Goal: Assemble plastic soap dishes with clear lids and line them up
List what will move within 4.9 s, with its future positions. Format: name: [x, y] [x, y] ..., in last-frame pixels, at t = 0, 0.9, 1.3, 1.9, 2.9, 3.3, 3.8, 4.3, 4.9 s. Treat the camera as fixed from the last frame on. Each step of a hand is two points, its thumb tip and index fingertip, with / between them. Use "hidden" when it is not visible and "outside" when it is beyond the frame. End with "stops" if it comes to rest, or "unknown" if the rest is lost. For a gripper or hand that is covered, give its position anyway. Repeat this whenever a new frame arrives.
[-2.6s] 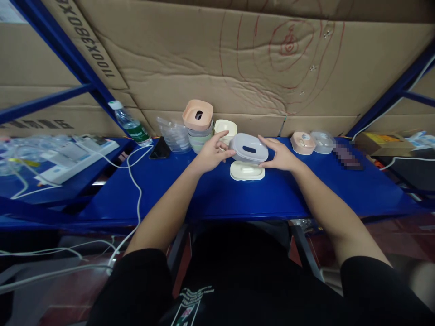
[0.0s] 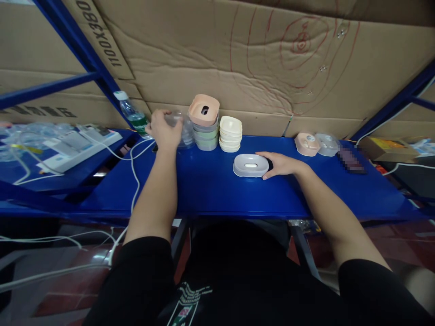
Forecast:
clear lid with sticker: [170, 122] [259, 141] [253, 147] [251, 158] [252, 161] stops
left hand: [182, 120]/[172, 112] [237, 134]/[239, 148] [244, 154]/[237, 140] [238, 168]/[241, 156] [240, 173]/[241, 165] [240, 173]/[240, 162] [239, 172]/[239, 162] [238, 174]/[238, 164] [237, 175]/[238, 164]
right hand: [262, 181]/[253, 154] [257, 163]/[270, 120] [255, 162]/[260, 133] [262, 171]/[257, 149] [264, 174]/[257, 154] [264, 175]/[257, 154] [262, 176]/[254, 152] stops

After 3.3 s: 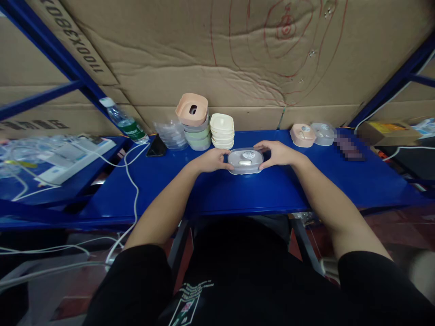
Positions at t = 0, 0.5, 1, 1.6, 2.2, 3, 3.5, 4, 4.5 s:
lavender slotted soap tray: [245, 162] [244, 162] [244, 163] [245, 162] [246, 161] [271, 138] [280, 134] [282, 134] [283, 136]
clear lid with sticker: [245, 158] [244, 158] [244, 158] [245, 159] [246, 157] [271, 135] [280, 130] [282, 130] [283, 132]
left hand: [235, 170]/[234, 159] [234, 170]/[233, 159] [233, 172]/[233, 162] [233, 173]/[233, 161] [235, 171]/[232, 164] [234, 168]/[231, 160] [234, 169]/[232, 161] [234, 169]/[231, 160] [221, 141]/[221, 138]
right hand: [259, 171]/[251, 150] [258, 171]/[248, 147] [256, 172]/[248, 147] [257, 172]/[247, 147] [256, 173]/[245, 145] [268, 149]/[271, 132] [270, 147]/[270, 135] [267, 149]/[271, 131] [260, 151]/[258, 136]

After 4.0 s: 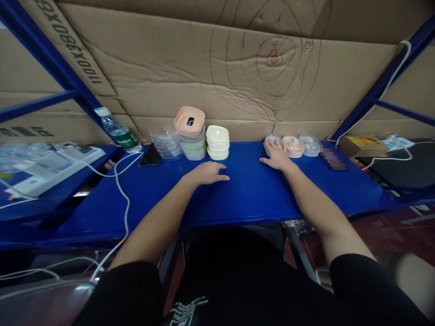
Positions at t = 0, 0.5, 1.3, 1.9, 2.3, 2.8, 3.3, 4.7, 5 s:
cream soap dish base: [217, 133] [217, 133] [217, 133] [216, 132] [217, 133] [217, 134] [224, 128] [239, 177] [239, 178]
left hand: [229, 179]/[226, 170] [217, 152]/[217, 149] [213, 144]/[212, 137] [213, 144]/[215, 144] [212, 145]/[214, 142] [213, 145]/[216, 140] [219, 143]/[220, 145] [205, 145]/[201, 137] [199, 139]/[188, 126]
right hand: [260, 160]/[263, 142] [253, 161]/[251, 147] [253, 164]/[250, 152] [253, 165]/[249, 153] [253, 165]/[250, 153] [252, 165]/[249, 154] [251, 162]/[252, 139] [244, 171]/[244, 168] [243, 171]/[244, 167]

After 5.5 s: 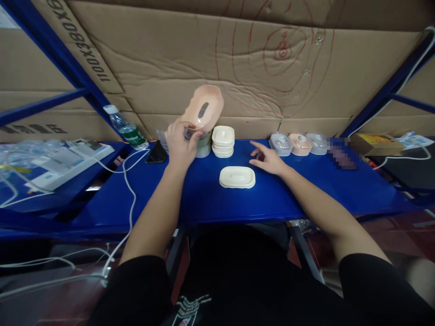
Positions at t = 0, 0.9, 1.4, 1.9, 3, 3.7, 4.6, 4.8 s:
pink slotted soap tray: [203, 110] [238, 160] [237, 171] [238, 175] stops
clear lid with sticker: hidden hidden hidden hidden [172, 136] [180, 98] [239, 162] [240, 160]
left hand: [202, 130]/[194, 130] [230, 160]/[231, 153] [228, 185]/[235, 165] [228, 190]/[236, 170] [167, 138]/[163, 133] [171, 120]/[177, 126] [229, 158]/[224, 165] [229, 154]/[225, 163]
right hand: [249, 163]/[249, 142] [246, 177]/[244, 145] [246, 190]/[237, 158] [247, 194]/[235, 162] [249, 191]/[236, 159] [246, 167]/[251, 134] [244, 182]/[239, 153] [246, 175]/[241, 150]

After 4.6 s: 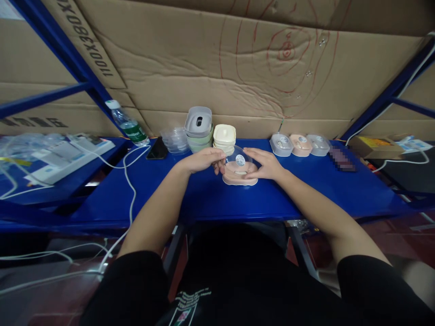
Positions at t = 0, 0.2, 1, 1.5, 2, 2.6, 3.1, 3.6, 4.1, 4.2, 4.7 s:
pink slotted soap tray: [240, 174] [240, 174] [240, 174] [243, 174] [242, 170] [243, 167] [251, 156] [258, 149] [262, 145] stops
clear lid with sticker: [239, 161] [240, 159] [242, 169] [242, 170] [242, 166] [243, 164] [251, 153] [258, 145] [262, 141] stops
left hand: [230, 157]/[224, 164] [229, 153]/[225, 162] [228, 169]/[223, 178] [229, 173]/[223, 180] [232, 177]/[223, 176] [231, 178]/[223, 176] [230, 174]/[224, 174] [231, 175]/[225, 172] [231, 175]/[226, 171] [231, 169]/[226, 166] [213, 142]/[212, 137]
right hand: [244, 181]/[240, 152] [246, 174]/[242, 149] [250, 184]/[242, 164] [250, 187]/[239, 164] [249, 176]/[239, 157] [249, 180]/[241, 155] [249, 166]/[255, 146] [259, 155]/[254, 148] [252, 158]/[258, 139] [252, 158]/[257, 138] [252, 159]/[252, 143]

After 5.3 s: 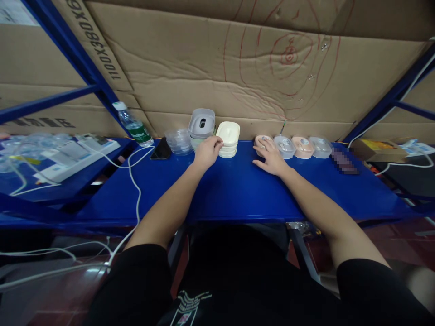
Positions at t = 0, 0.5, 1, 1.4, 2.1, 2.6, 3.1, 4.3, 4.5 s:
cream soap dish base: [228, 133] [247, 146] [247, 176] stops
lavender slotted soap tray: [202, 122] [202, 122] [202, 122] [202, 122] [203, 122] [201, 120] [197, 100] [248, 170] [247, 173]
left hand: [220, 144]/[222, 144] [239, 150]/[232, 158] [233, 176]/[225, 178] [231, 164]/[229, 163] [203, 136]/[202, 132] [203, 137]/[202, 134] [201, 128]/[198, 127] [236, 157]/[232, 171] [238, 169]/[233, 173]
right hand: [252, 162]/[251, 148] [259, 152]/[262, 132] [249, 171]/[249, 169] [248, 170]/[248, 166] [248, 170]/[247, 161] [248, 170]/[247, 161] [249, 166]/[248, 153] [254, 167]/[268, 170] [256, 168]/[268, 169]

